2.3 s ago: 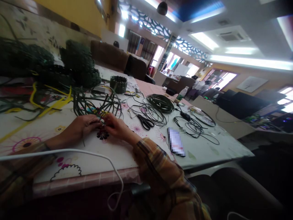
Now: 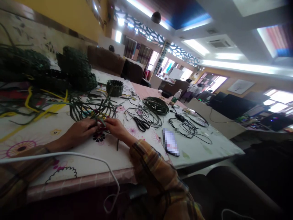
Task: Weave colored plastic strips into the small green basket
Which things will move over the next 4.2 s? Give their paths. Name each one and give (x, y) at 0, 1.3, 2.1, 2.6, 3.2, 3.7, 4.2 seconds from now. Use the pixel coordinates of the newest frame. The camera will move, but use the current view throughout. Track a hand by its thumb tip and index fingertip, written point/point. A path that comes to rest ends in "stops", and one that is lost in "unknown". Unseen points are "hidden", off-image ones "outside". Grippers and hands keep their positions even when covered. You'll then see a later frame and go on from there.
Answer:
unfinished green woven basket with colored strips: (95, 115) (94, 115) (97, 116) (97, 115) (94, 116) (93, 114) (89, 108)
left hand: (97, 127)/(96, 129) (98, 129)/(96, 128) (101, 131)/(97, 131) (100, 129)/(98, 129) (98, 128)/(100, 127) (93, 123)/(93, 122) (87, 117)/(85, 115)
right hand: (101, 124)/(100, 127) (103, 130)/(103, 131) (106, 128)/(103, 128) (108, 119)/(109, 125) (102, 125)/(102, 127) (118, 111)/(124, 104) (94, 115)/(95, 118)

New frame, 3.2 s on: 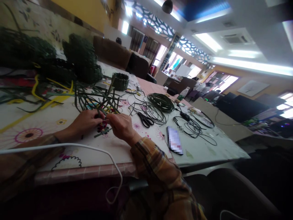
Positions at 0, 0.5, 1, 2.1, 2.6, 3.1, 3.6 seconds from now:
unfinished green woven basket with colored strips: (99, 108) (98, 106) (94, 99) stops
left hand: (103, 120)/(104, 119) (98, 115)/(98, 114) (92, 108)/(90, 106) unknown
right hand: (107, 118)/(107, 119) (124, 104)/(130, 97) (99, 107)/(100, 109) (88, 122)/(91, 125) (96, 116)/(96, 117) (93, 119)/(93, 118) (102, 110)/(100, 108)

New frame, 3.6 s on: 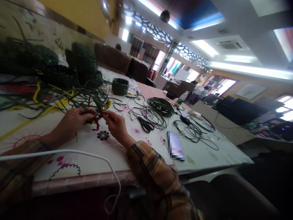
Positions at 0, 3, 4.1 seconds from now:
left hand: (96, 115)/(95, 112) (104, 123)/(103, 123) (103, 124)/(97, 126)
right hand: (102, 115)/(100, 114) (104, 120)/(102, 119) (107, 119)/(104, 121)

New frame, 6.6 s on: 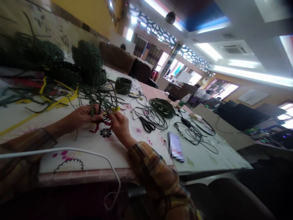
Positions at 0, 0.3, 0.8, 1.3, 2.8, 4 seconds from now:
unfinished green woven basket with colored strips: (101, 106) (101, 107) (102, 111) (102, 113) (104, 110) (103, 109)
left hand: (104, 117)/(99, 118) (104, 116)/(101, 117) (104, 127)/(106, 127) (89, 121)/(98, 126) (105, 126)/(103, 125) (110, 124)/(99, 130)
right hand: (108, 114)/(110, 120) (109, 113)/(111, 119) (109, 119)/(113, 125) (110, 123)/(112, 127) (111, 119)/(112, 123) (100, 129)/(99, 131)

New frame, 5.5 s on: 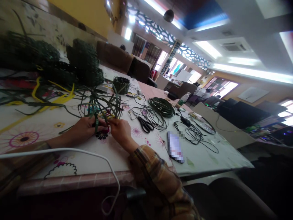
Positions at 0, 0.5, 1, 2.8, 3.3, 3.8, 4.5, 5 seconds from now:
right hand: (110, 123)/(106, 124) (105, 122)/(101, 125) (104, 119)/(103, 123) (106, 121)/(104, 118) (104, 118)/(103, 124) (106, 118)/(111, 122) (110, 123)/(110, 127) (108, 118)/(111, 128)

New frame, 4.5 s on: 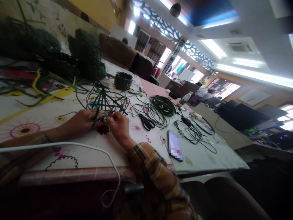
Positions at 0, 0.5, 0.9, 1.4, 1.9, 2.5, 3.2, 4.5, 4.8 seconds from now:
unfinished green woven basket with colored strips: (103, 106) (103, 106) (101, 105) (100, 104) (99, 101) (99, 95) (101, 100) (97, 95) (97, 96)
left hand: (105, 123)/(102, 123) (105, 122)/(102, 121) (103, 122)/(100, 121) (102, 112)/(97, 114) unknown
right hand: (111, 118)/(111, 122) (109, 113)/(112, 123) (102, 126)/(100, 117) (107, 117)/(104, 118) (107, 112)/(107, 116) (104, 103)/(105, 109) (105, 104)/(105, 109) (100, 108)/(99, 110) (106, 103)/(107, 99)

